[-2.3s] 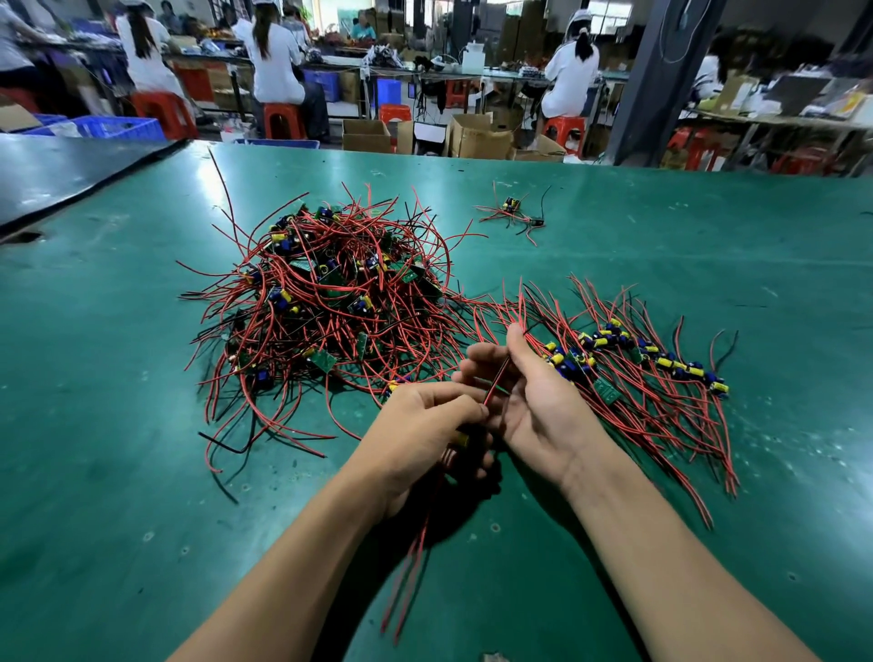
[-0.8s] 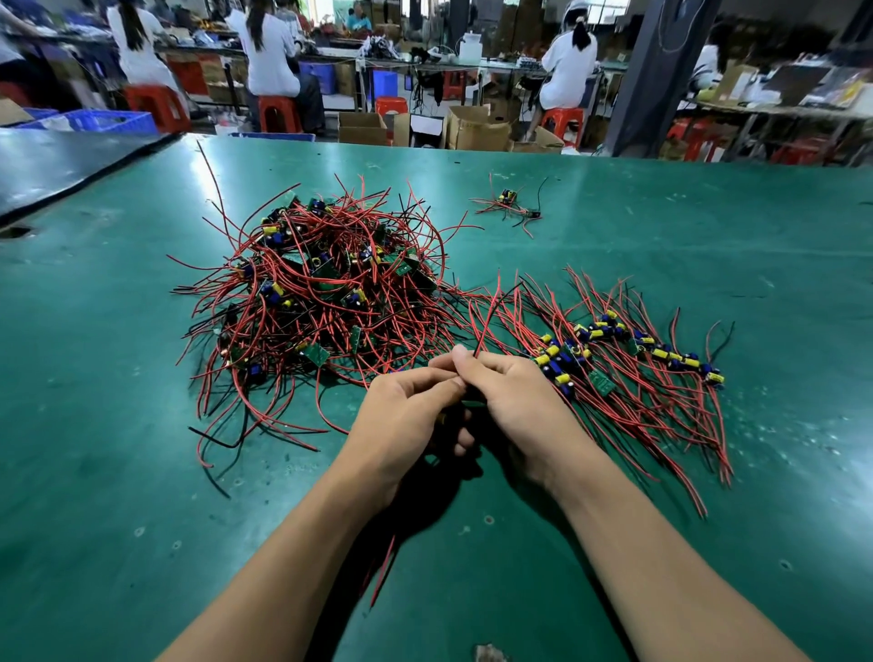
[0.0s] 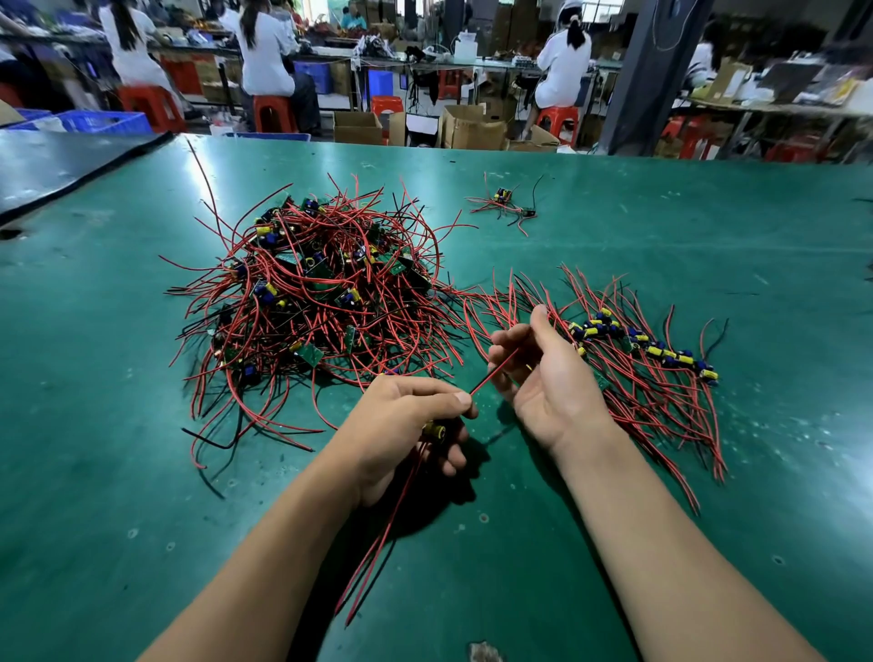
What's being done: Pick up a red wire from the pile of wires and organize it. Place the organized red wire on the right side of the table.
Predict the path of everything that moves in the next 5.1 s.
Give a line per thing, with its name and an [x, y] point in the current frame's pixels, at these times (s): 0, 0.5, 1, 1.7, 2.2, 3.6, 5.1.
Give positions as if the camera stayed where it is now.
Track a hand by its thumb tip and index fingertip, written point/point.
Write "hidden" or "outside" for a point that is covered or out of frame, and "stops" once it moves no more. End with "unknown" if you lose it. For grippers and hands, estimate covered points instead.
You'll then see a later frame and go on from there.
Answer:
small circuit board with red wires: [436, 431] [430, 426] [425, 417] [457, 394] [455, 367] [491, 373] hidden
small circuit board with red wires: hidden hidden hidden hidden hidden [382, 370] [456, 356]
left hand: [469, 402]/[474, 414] [463, 398]/[468, 408] [455, 388]/[463, 401] [408, 322]/[458, 363] [369, 308]/[427, 317] [393, 373]/[399, 349] [438, 343]/[454, 377]
right hand: [530, 306]/[511, 335] [513, 303]/[486, 323] [466, 331]/[459, 336] [505, 293]/[480, 325] [432, 373]/[447, 346] [460, 364]/[459, 358] [457, 339]/[438, 400]

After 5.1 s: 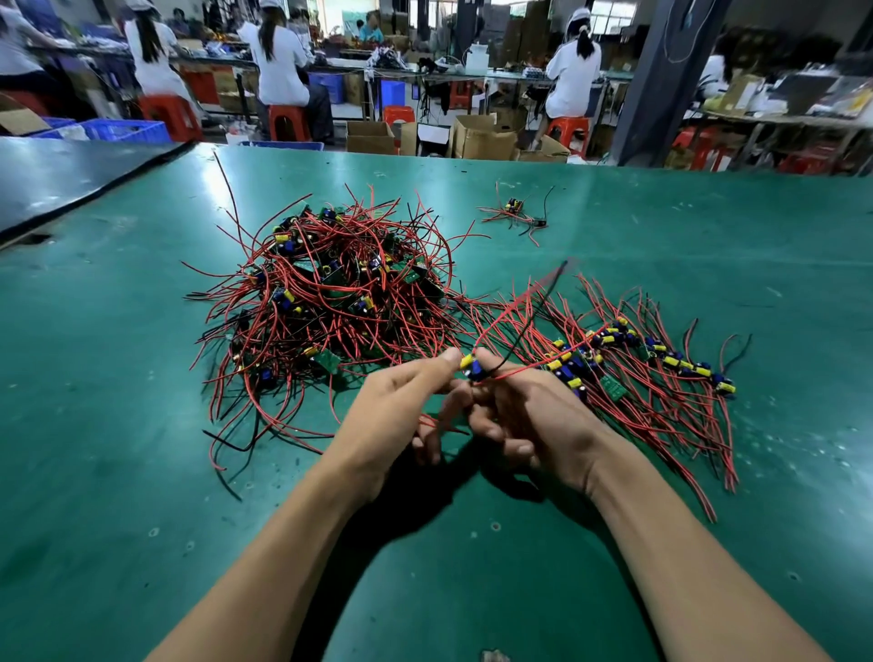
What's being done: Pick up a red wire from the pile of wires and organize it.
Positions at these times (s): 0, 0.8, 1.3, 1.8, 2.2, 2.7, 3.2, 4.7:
small circuit board with red wires: [472, 367] [469, 376] [466, 382] [483, 417] [474, 432] [469, 430] [461, 437] [456, 436]
left hand: [454, 354]/[469, 388] [452, 382]/[453, 379] [447, 354]/[454, 357] [485, 405]/[489, 403] [482, 407]/[498, 417] [473, 400]/[489, 405] [465, 403]/[477, 406] [474, 396]/[480, 410]
right hand: [473, 350]/[454, 410] [477, 347]/[463, 356] [475, 342]/[469, 369] [483, 340]/[499, 375] [471, 349]/[498, 390] [462, 376]/[453, 396] [477, 359]/[483, 384] [464, 363]/[456, 387]

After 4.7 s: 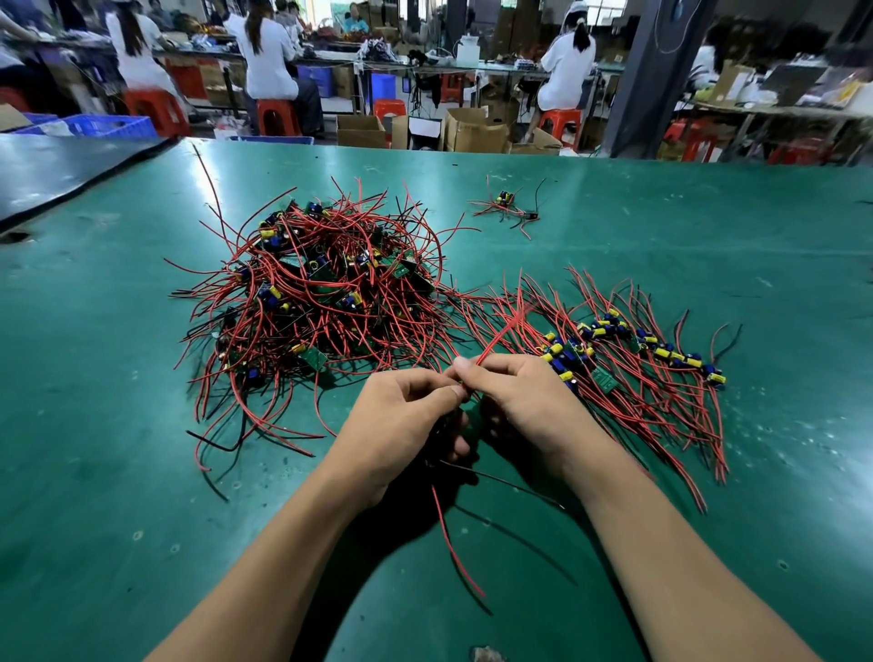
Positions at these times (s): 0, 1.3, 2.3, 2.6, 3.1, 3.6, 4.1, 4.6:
small circuit board with red wires: [445, 430] [450, 410] [455, 344] [461, 375] [483, 381] [470, 429] [452, 411] [467, 433]
left hand: [462, 390]/[468, 403] [459, 378]/[463, 373] [434, 349]/[448, 357] [461, 362]/[476, 370] [476, 388]/[488, 372] [483, 398]/[495, 407] [469, 378]/[486, 400] [482, 404]/[493, 425]
right hand: [452, 357]/[444, 381] [500, 332]/[477, 348] [472, 338]/[464, 362] [471, 339]/[479, 371] [495, 316]/[493, 335] [457, 353]/[474, 362] [457, 357]/[437, 361] [484, 331]/[485, 352]

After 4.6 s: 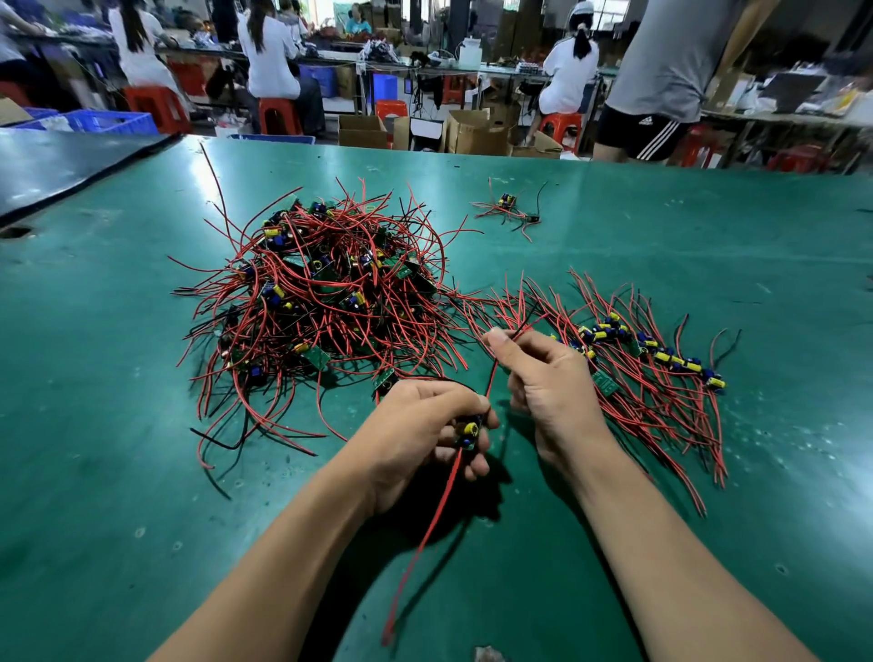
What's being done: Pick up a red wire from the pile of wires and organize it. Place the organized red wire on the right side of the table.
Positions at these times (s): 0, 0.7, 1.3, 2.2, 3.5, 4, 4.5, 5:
small circuit board with red wires: [468, 434] [458, 427] [455, 438] [449, 436] [467, 420] [488, 360] [494, 372] hidden
small circuit board with red wires: hidden hidden hidden hidden hidden hidden [386, 377] [399, 389]
left hand: [484, 404]/[495, 426] [468, 394]/[479, 409] [484, 402]/[490, 423] [474, 397]/[482, 416] [445, 342]/[483, 395] [436, 322]/[473, 341] [391, 372]/[390, 354] [415, 384]/[405, 379]
right hand: [486, 332]/[486, 353] [451, 367]/[455, 393] [513, 321]/[504, 351] [463, 351]/[453, 382] [530, 297]/[504, 339] [471, 364]/[468, 330] [469, 369]/[467, 354] [501, 347]/[492, 341]

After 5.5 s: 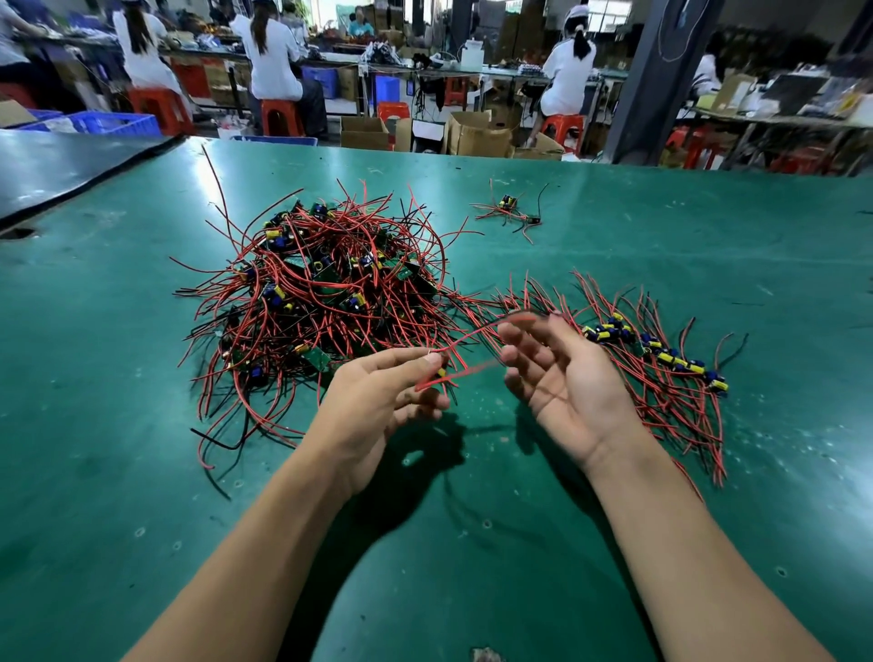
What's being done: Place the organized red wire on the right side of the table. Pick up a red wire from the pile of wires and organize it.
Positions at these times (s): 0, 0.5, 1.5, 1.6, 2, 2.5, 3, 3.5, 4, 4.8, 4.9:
small circuit board with red wires: [434, 378] [483, 396] [454, 418] [459, 424] [463, 435] [445, 412] [455, 422] [442, 411] [436, 407] [444, 416] [451, 417]
left hand: [437, 359]/[441, 360] [471, 388]/[481, 385] [459, 389]/[468, 400] [465, 397]/[475, 410] [472, 408]/[476, 426] [465, 380]/[474, 396] [478, 394]/[484, 415] [456, 378]/[473, 393] [460, 382]/[467, 394] [464, 390]/[475, 408] [463, 387]/[474, 404]
right hand: [538, 320]/[506, 324] [462, 350]/[454, 358] [454, 363]/[444, 375] [472, 350]/[459, 366] [517, 324]/[498, 336] [461, 362]/[445, 356] [533, 311]/[517, 315] [451, 362]/[431, 363] [500, 330]/[496, 327] [556, 308]/[533, 333] [552, 305]/[523, 329]

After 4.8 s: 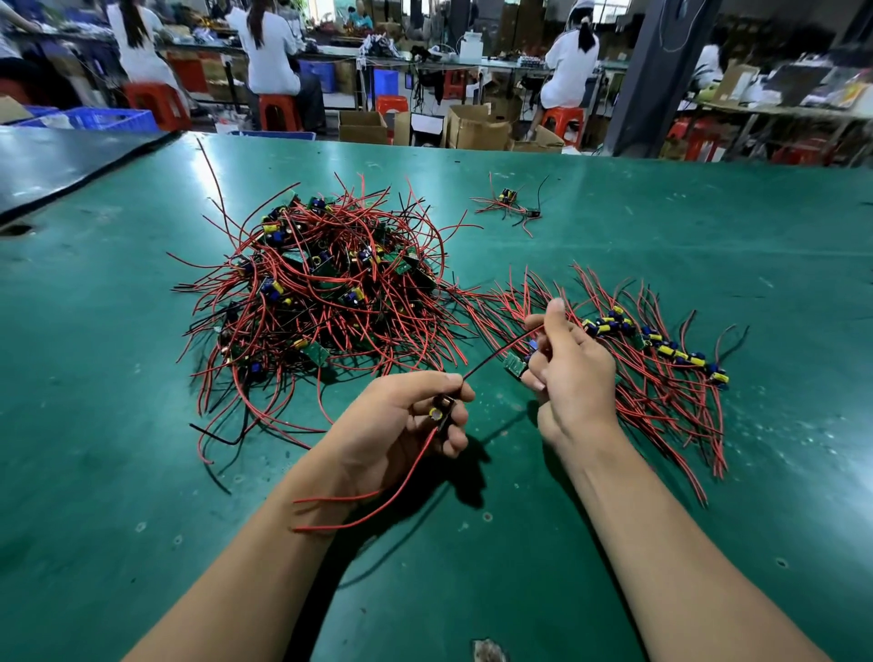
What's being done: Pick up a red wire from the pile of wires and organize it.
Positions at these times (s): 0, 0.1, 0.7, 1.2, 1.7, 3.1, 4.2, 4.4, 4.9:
small circuit board with red wires: [441, 410] [447, 410] [452, 426] [456, 434] [432, 358] [468, 376] [457, 416] [455, 422] [462, 426]
left hand: [460, 383]/[471, 401] [458, 380]/[470, 397] [464, 397]/[472, 413] [475, 406]/[481, 424] [421, 334]/[431, 340] [460, 370]/[456, 365] [457, 396]/[467, 401] [465, 401]/[470, 404] [473, 400]/[478, 405]
right hand: [552, 300]/[529, 325] [549, 297]/[519, 322] [490, 337]/[475, 354] [525, 316]/[522, 331] [451, 376]/[448, 376] [465, 344]/[454, 349] [443, 366]/[438, 382] [466, 346]/[455, 361] [497, 321]/[478, 338]

